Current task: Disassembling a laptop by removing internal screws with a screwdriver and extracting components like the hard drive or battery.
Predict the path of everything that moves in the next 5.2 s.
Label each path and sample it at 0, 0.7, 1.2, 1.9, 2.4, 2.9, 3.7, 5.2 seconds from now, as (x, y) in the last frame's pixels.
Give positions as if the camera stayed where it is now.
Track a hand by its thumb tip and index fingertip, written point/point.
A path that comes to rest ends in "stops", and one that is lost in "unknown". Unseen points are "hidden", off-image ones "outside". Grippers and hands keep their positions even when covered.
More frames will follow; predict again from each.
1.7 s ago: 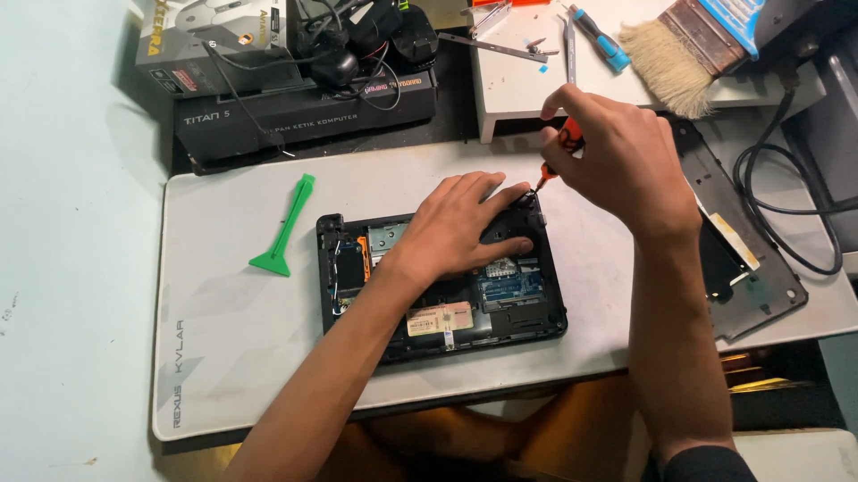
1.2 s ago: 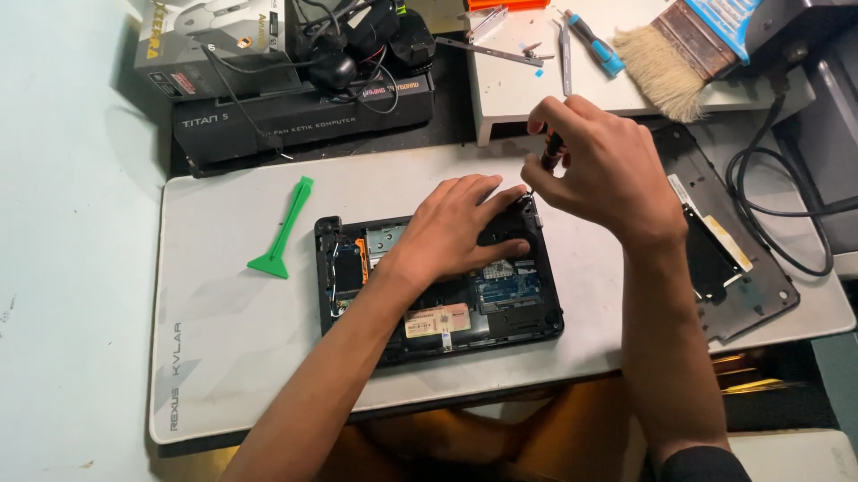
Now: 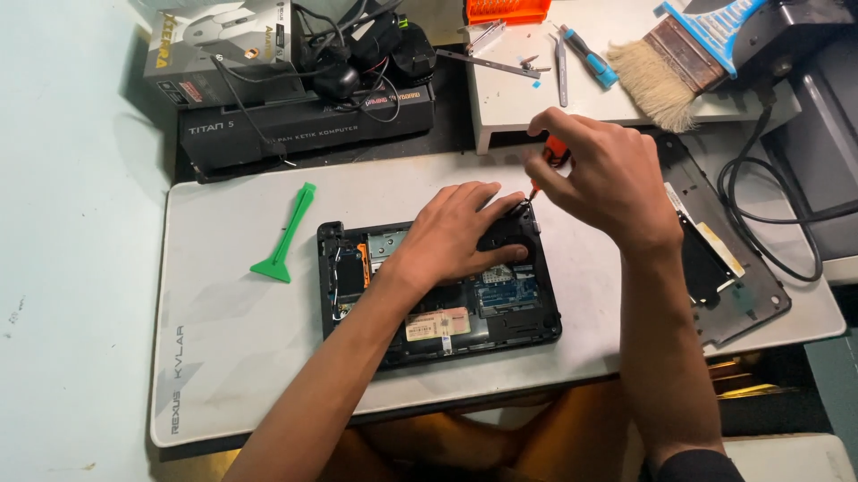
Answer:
tiny metal screw: hidden hidden hidden (519, 199) (499, 183) (492, 179) hidden hidden
left hand: (525, 255)/(517, 198) (526, 257)/(519, 197) (525, 257)/(517, 199) (520, 231)/(517, 185) (498, 190)/(496, 187) (491, 185)/(489, 183) (290, 198)/(292, 202) (317, 200)/(310, 202)
right hand: (531, 154)/(532, 132) (528, 158)/(538, 132) (541, 160)/(538, 130) (550, 150)/(549, 127) (531, 139)/(552, 118) (530, 136)/(550, 118) (524, 147)/(541, 132) (523, 143)/(545, 145)

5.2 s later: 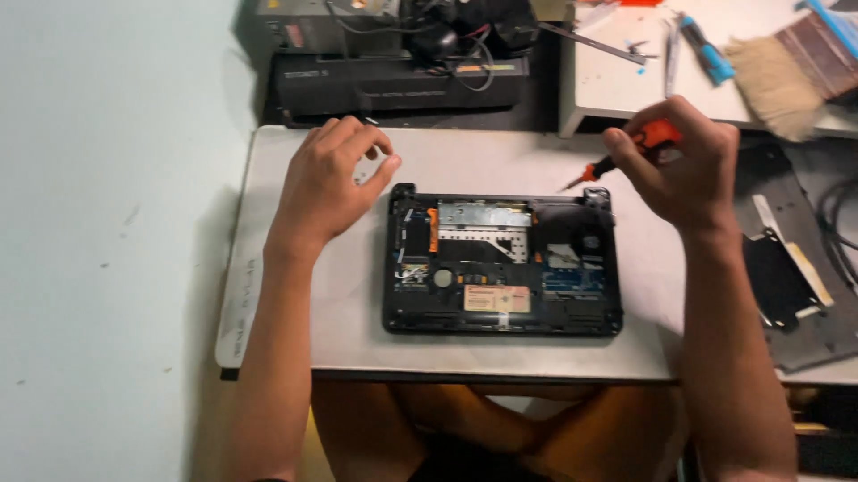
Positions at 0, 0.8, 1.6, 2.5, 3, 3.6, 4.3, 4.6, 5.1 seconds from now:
orange and black screwdriver: (625, 154) (627, 139) (632, 140) (634, 132) (646, 123) (607, 147) (582, 137) (555, 123) (562, 127)
black laptop with exposed internals: (503, 265) (503, 265) (503, 265) (502, 265) (511, 279) (525, 293) stops
left hand: (392, 159)/(385, 160) (378, 189)/(391, 192) (394, 182)/(391, 191) (448, 286)/(468, 201) (529, 339)/(451, 256) (542, 202)/(549, 162) (544, 201)/(536, 170) (536, 203)/(533, 165) (536, 202)/(533, 164)
right hand: (609, 130)/(633, 135) (606, 127)/(636, 120) (611, 124)/(639, 125) (611, 116)/(642, 115) (622, 107)/(656, 110) (595, 128)/(617, 138) (570, 117)/(593, 127) (548, 135)/(584, 135) (562, 142)/(554, 142)

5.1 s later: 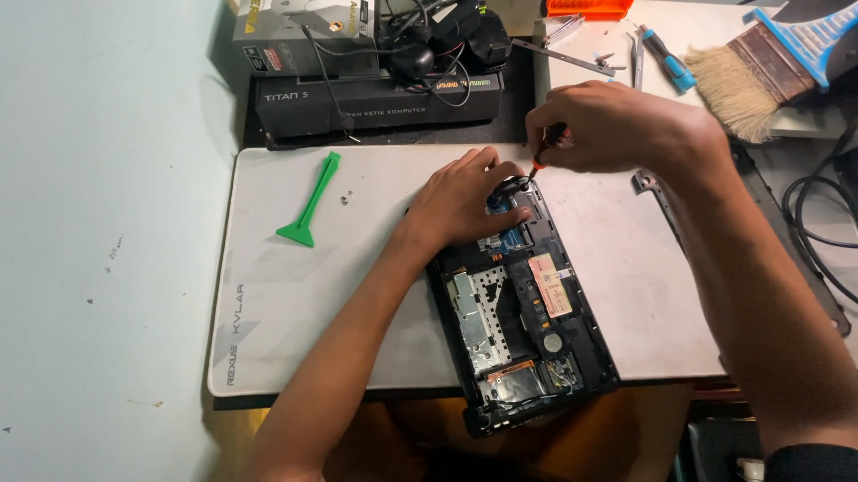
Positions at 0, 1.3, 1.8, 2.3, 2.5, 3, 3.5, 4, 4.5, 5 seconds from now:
orange and black screwdriver: (547, 142) (546, 145) (549, 141) (544, 137) (538, 136) (549, 138) (552, 137) (550, 135) (577, 133) (582, 152)
tiny metal screw: hidden hidden hidden hidden hidden hidden hidden (531, 178) (531, 155) (515, 168)
left hand: (525, 214)/(519, 178) (514, 196)/(506, 187) (515, 198)/(507, 188) (511, 196)/(511, 185) (514, 195)/(510, 185) (515, 194)/(509, 185) (515, 196)/(508, 185) (514, 198)/(509, 185) (514, 192)/(511, 174) (513, 176)/(512, 170)
right hand: (548, 156)/(540, 157) (529, 136)/(556, 133) (538, 155)/(544, 132) (531, 148)/(542, 128) (531, 160)/(532, 129) (542, 148)/(540, 126) (535, 143)/(548, 122) (533, 153)/(543, 137) (565, 137)/(572, 124) (566, 153)/(582, 147)

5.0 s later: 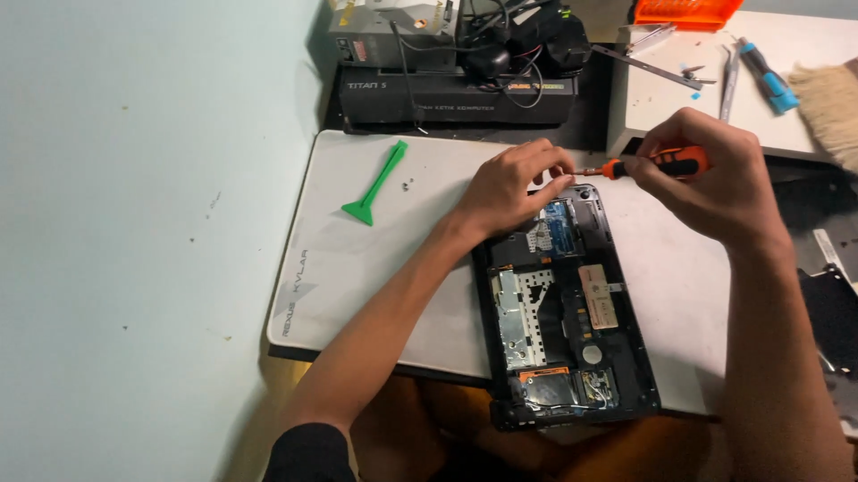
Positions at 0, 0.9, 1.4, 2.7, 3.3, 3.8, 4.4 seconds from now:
orange and black screwdriver: (648, 165) (674, 154) (681, 151) (651, 169) (646, 171) (644, 172) (627, 187)
black laptop with exposed internals: (563, 308) (563, 308) (557, 301) (568, 268) stops
tiny metal screw: (572, 173) (408, 192) stops
left hand: (570, 182)/(570, 175) (535, 182)/(537, 173) (530, 259)/(488, 187) (549, 270)/(538, 203) (566, 268)/(544, 201) (576, 263)/(587, 195) (576, 262)/(587, 199)
right hand: (630, 164)/(648, 159) (664, 146)/(679, 139) (669, 143)/(690, 119) (630, 148)/(656, 156) (634, 150)/(651, 154) (628, 152)/(648, 157) (609, 175)/(635, 179)

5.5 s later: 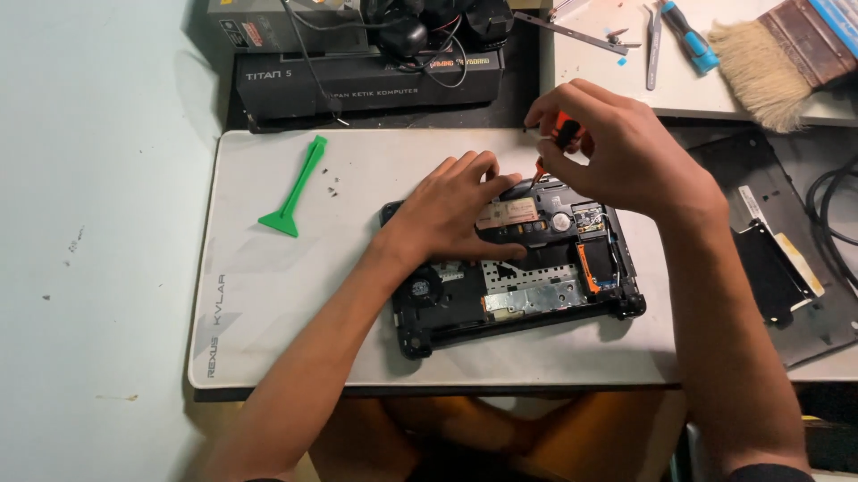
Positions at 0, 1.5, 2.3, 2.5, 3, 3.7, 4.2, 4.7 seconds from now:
orange and black screwdriver: (556, 145) (571, 162) (569, 159) (566, 157) (572, 151) (591, 144) (577, 139) (604, 129)
tiny metal screw: hidden hidden hidden hidden (533, 204) (526, 187) (506, 174) (434, 176)
left hand: (522, 256)/(520, 180) (524, 263)/(521, 192) (524, 266)/(519, 188) (524, 265)/(521, 189) (525, 265)/(519, 190) (526, 210)/(525, 175) (506, 183)/(501, 182) (327, 185)/(334, 187)
right hand: (543, 144)/(538, 127) (536, 148)/(582, 139) (555, 151)/(562, 130) (535, 151)/(572, 131) (561, 169)/(570, 128) (573, 130)/(595, 124) (568, 119)/(587, 122) (589, 108)/(615, 112)

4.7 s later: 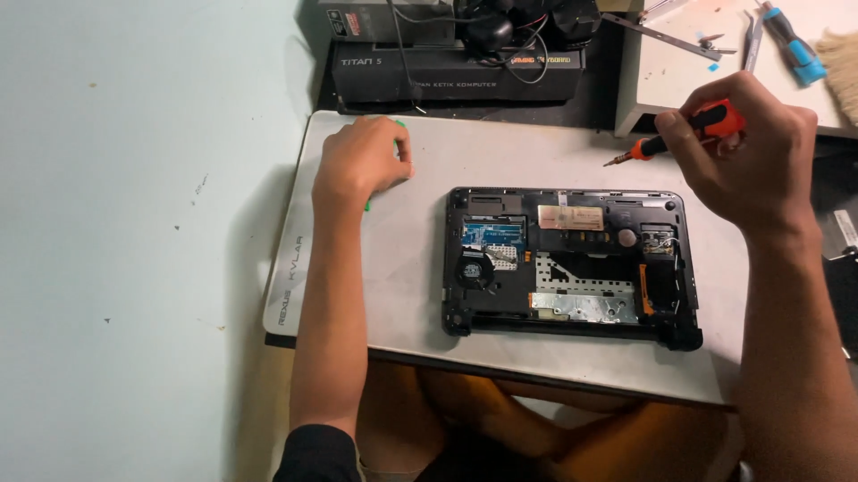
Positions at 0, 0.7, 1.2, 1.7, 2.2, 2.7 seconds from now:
orange and black screwdriver: (678, 135) (734, 149) (724, 171) (697, 158) (721, 156) (718, 157)
tiny metal screw: (500, 166) (421, 163) stops
left hand: (395, 169)/(401, 171) (558, 198)/(538, 189) (561, 204)/(544, 188) (567, 206)/(547, 187) stops
right hand: (665, 113)/(693, 118) (721, 134)/(738, 135) (685, 144)/(733, 176) (679, 164)/(694, 150) (695, 154)/(729, 140) (706, 139)/(724, 133)

